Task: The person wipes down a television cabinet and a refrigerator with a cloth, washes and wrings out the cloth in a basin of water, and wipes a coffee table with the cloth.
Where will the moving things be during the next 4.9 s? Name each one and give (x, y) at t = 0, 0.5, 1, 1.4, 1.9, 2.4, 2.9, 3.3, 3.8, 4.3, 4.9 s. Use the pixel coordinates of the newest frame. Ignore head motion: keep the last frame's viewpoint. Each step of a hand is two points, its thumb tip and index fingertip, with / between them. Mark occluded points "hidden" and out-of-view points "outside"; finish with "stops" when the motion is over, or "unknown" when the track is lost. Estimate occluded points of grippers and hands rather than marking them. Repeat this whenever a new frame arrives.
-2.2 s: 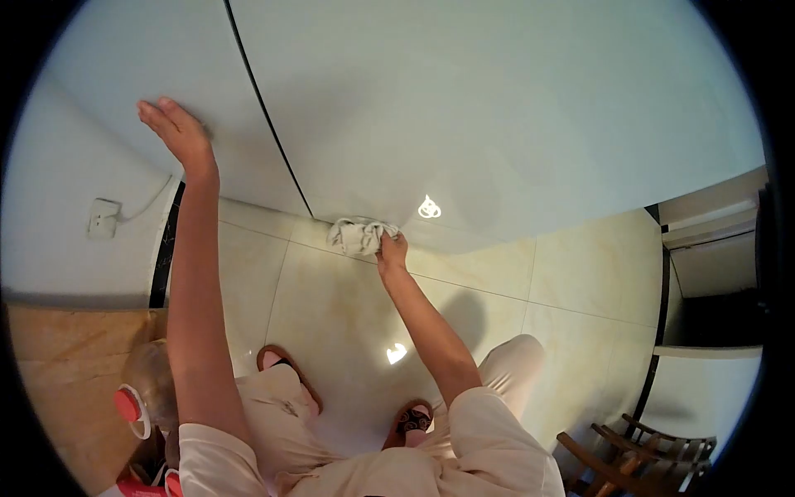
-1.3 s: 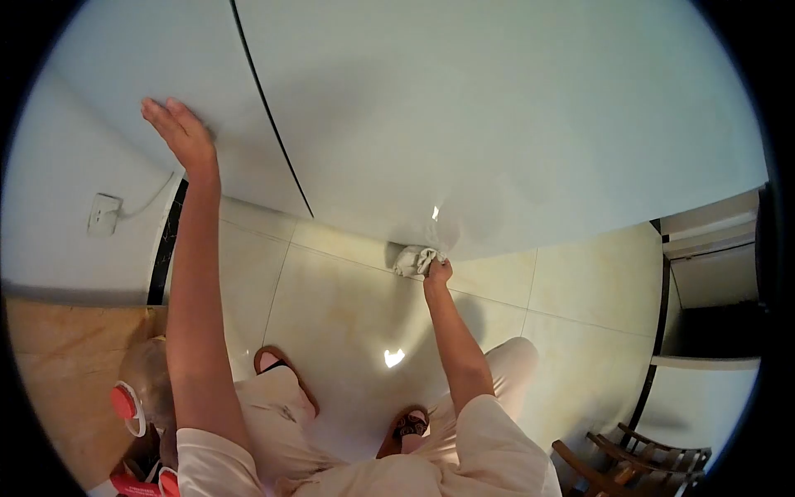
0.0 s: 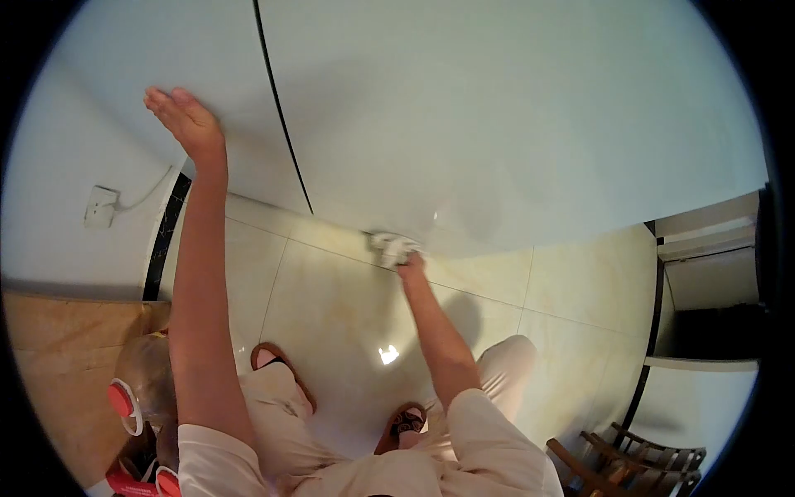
off-white cleaning cloth: (394, 248) (480, 261) (444, 268) (425, 255) (416, 273) (436, 274) (431, 268) (386, 244) (434, 250) (442, 253) (482, 256)
left hand: (184, 89)/(153, 88) (183, 88)/(152, 88) (179, 88)/(153, 88) (178, 89)/(151, 89) (177, 90)/(153, 90) (178, 91)/(153, 89) (176, 94)/(164, 93) (179, 88)/(154, 90) (183, 84)/(154, 87) (186, 82)/(157, 84) (192, 74)/(158, 74)
right hand: (405, 240)/(400, 236) (501, 254)/(497, 246) (459, 260)/(458, 254) (442, 252)/(443, 244) (422, 269)/(435, 255) (445, 267)/(467, 257) (441, 259)/(458, 254) (406, 233)/(401, 230) (444, 247)/(453, 244) (459, 253)/(458, 247) (494, 249)/(505, 254)

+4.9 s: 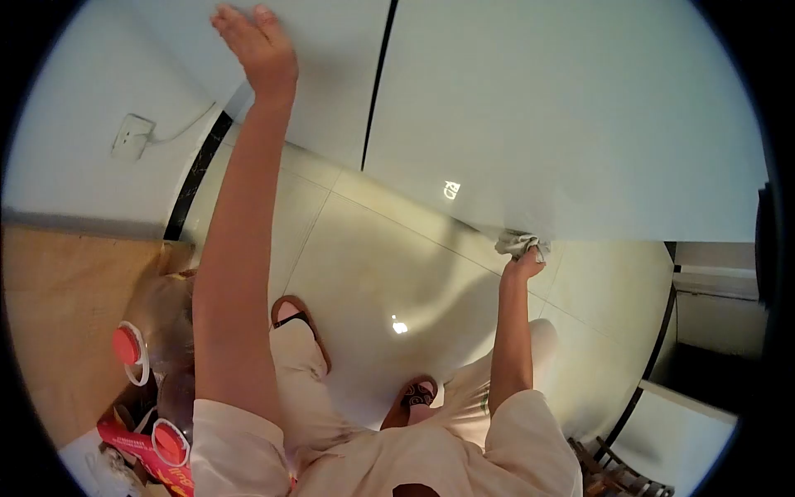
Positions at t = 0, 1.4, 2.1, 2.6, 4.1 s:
off-white cleaning cloth: (520, 245) (397, 201) (434, 215) (309, 140) outside
left hand: (268, 10)/(225, 7) (379, 191)/(384, 189) (416, 202)/(421, 201) (300, 138)/(285, 134) outside
right hand: (533, 241)/(542, 247) (394, 221)/(398, 202) unknown

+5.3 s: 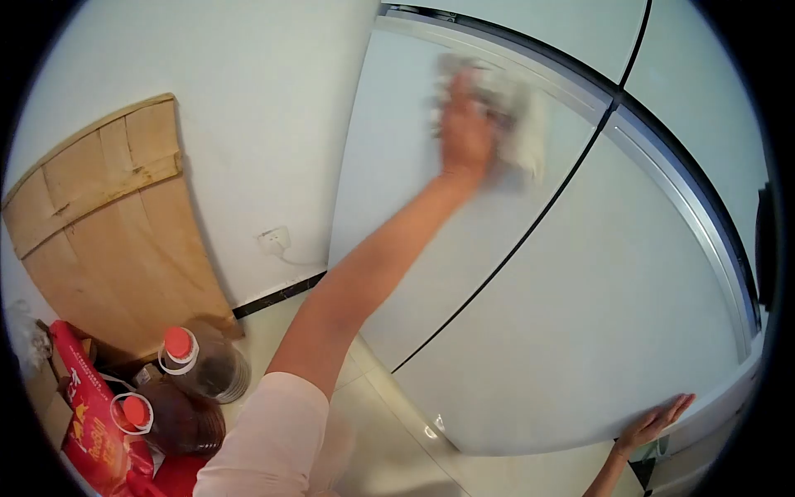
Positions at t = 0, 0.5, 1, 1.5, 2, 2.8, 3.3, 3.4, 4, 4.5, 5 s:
off-white cleaning cloth: (494, 118) (474, 89) (358, 157) (390, 216) (353, 234) (359, 326) (436, 213) (490, 175) (448, 293) (490, 247) (481, 241)
left hand: (486, 108)/(470, 74) (499, 104)/(466, 57) (366, 163)/(349, 146) (410, 230)/(386, 197) (359, 237)/(344, 223) (358, 321)/(358, 324) (444, 227)/(431, 189) (493, 186)/(485, 141) (458, 299)/(447, 267) (497, 264)/(498, 224) (486, 255)/(487, 214)
right hand: (659, 408)/(686, 394) (658, 406)/(685, 393) (645, 402)/(679, 388) (645, 397)/(682, 384) (653, 395)/(683, 389) (646, 389)/(675, 373) (657, 402)/(683, 386) stops

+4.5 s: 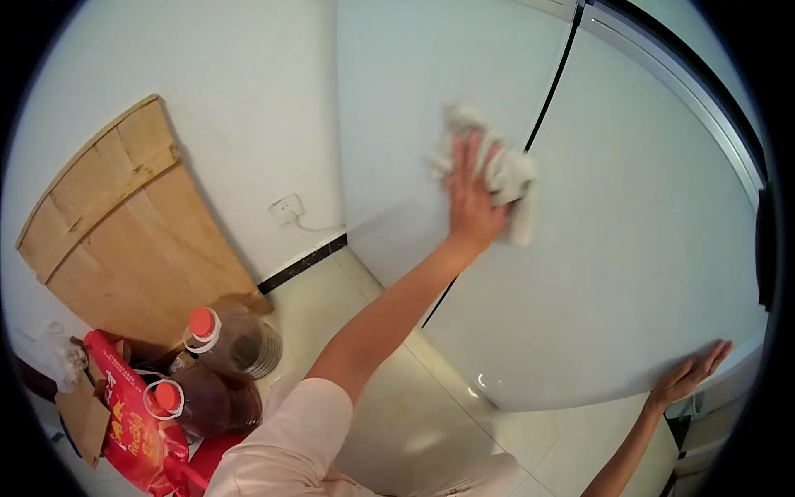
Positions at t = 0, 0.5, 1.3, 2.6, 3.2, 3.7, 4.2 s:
off-white cleaning cloth: (491, 170) (478, 163) (450, 315) (480, 273) (575, 307) (554, 307) (713, 401)
left hand: (503, 190)/(493, 143) (488, 180)/(476, 131) (456, 317)/(438, 297) (491, 286)/(474, 249) (553, 295)/(560, 260) (527, 283)/(572, 281) (561, 297)/(576, 256)
right hand: (698, 356)/(722, 338) (701, 351)/(725, 336) (690, 354)/(718, 336) (697, 348)/(725, 329) (648, 372)/(683, 351) (614, 379)/(660, 326) unknown

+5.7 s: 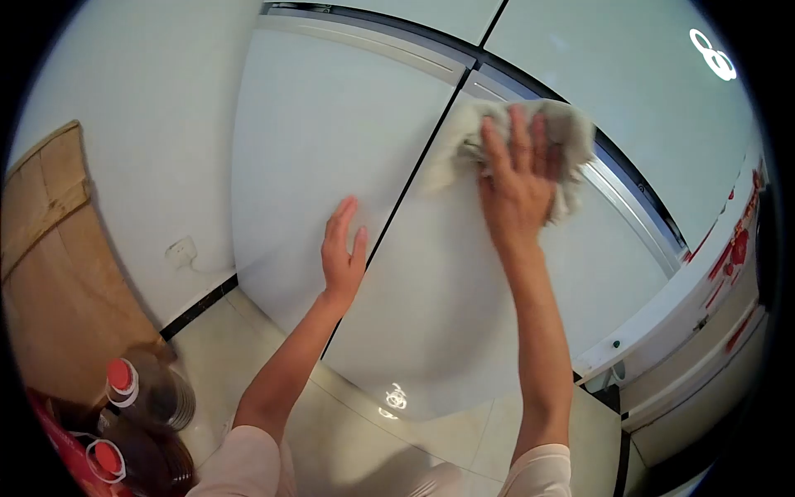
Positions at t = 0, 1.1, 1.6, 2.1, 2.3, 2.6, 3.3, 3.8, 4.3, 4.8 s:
off-white cleaning cloth: (515, 152) (501, 383) (561, 377) (519, 399) (615, 366) (618, 359) (616, 349) (755, 215) hidden hidden
left hand: (362, 229)/(355, 203) (372, 241)/(355, 204) (374, 243)/(355, 206) (392, 375)/(419, 334) (394, 453)/(411, 429) (394, 446)/(401, 433) outside (746, 351)/(728, 332) unknown
right hand: (493, 170)/(487, 122) (492, 383)/(510, 376) (549, 371)/(553, 369) (529, 392)/(521, 393) (611, 360)/(611, 359) (623, 347)/(622, 350) (630, 337)/(623, 335) unknown

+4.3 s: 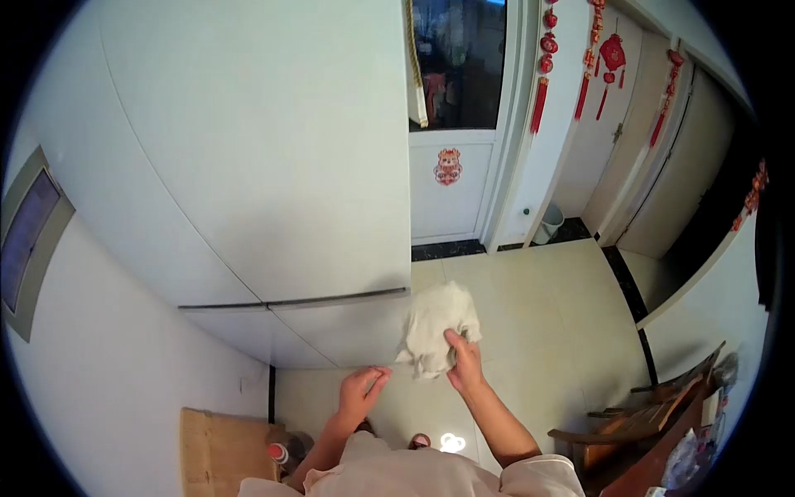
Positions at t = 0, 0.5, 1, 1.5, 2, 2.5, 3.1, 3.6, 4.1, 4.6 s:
off-white cleaning cloth: (436, 328) (419, 221) (418, 206) (405, 188) (418, 91) outside (392, 122) (377, 120) (393, 290) (447, 418)
left hand: (386, 376)/(386, 374) (333, 309)/(334, 304) (376, 227)/(364, 203) (407, 214)/(389, 195) (406, 219)/(388, 195) (411, 242)/(394, 221) (385, 308)/(365, 296) (464, 345)/(449, 343) (517, 422)/(506, 427) outside
right hand: (447, 332)/(444, 315) (407, 220)/(415, 209) (407, 206)/(410, 199) (394, 205)/(396, 180) (404, 96)/(395, 65) outside (386, 142)/(363, 123) (383, 123)/(362, 117) (386, 296)/(377, 294) (435, 422)/(431, 425)

